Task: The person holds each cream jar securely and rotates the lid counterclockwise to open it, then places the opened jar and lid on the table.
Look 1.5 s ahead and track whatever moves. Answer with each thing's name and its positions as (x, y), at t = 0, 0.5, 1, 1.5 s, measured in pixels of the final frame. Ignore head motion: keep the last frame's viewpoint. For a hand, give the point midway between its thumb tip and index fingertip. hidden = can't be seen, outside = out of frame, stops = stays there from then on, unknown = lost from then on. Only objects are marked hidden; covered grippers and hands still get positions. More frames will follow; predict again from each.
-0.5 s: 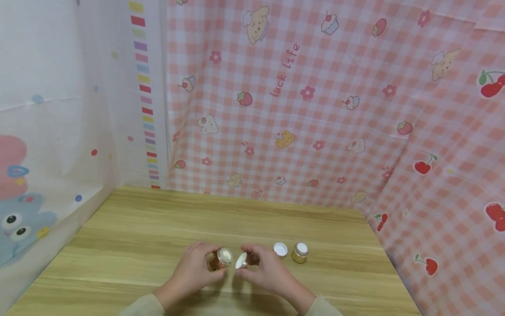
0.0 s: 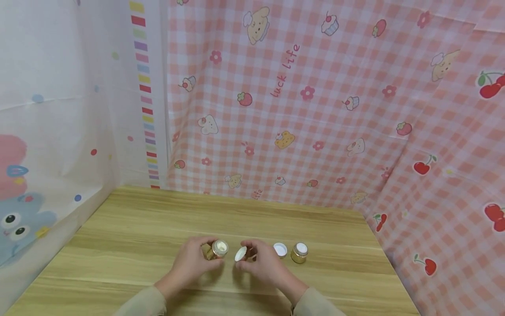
round jar lid with white lining: (241, 254) (237, 243) (240, 247) (239, 249)
right hand: (238, 251) (235, 239) stops

